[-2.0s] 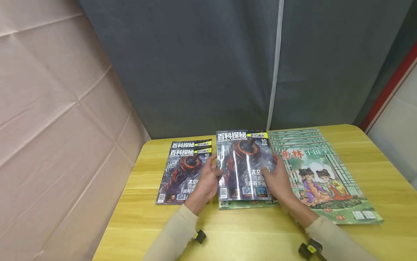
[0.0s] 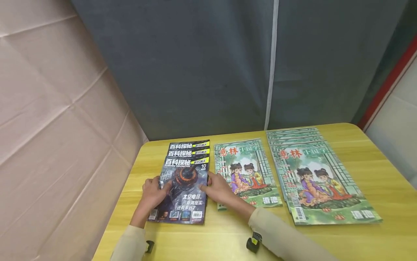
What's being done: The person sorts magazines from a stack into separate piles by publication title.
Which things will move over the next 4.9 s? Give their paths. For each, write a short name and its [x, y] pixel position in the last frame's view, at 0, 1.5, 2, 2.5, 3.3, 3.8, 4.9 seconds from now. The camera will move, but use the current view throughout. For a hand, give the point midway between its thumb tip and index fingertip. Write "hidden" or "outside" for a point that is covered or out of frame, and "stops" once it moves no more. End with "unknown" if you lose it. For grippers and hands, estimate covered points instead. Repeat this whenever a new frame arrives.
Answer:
green illustrated magazine: [246, 174] [243, 174] [243, 175] [244, 174] [245, 171] [259, 175] [325, 187]
left hand: [162, 181] [221, 171] [220, 170] [222, 169] [219, 169] [232, 173] [293, 184]
right hand: [204, 179] [263, 166] [265, 167] unknown

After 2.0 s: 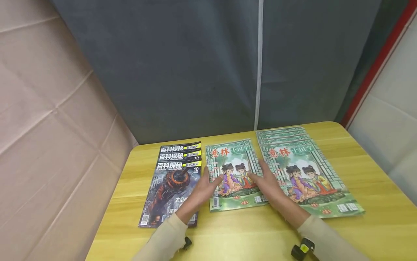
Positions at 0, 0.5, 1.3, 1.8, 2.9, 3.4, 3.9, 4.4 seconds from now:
green illustrated magazine: [235, 175] [236, 174] [237, 171] [250, 175] [313, 184] [314, 186] [312, 186] hidden
left hand: [212, 171] [214, 170] [212, 170] [224, 174] [283, 182] [285, 188] [279, 192] unknown

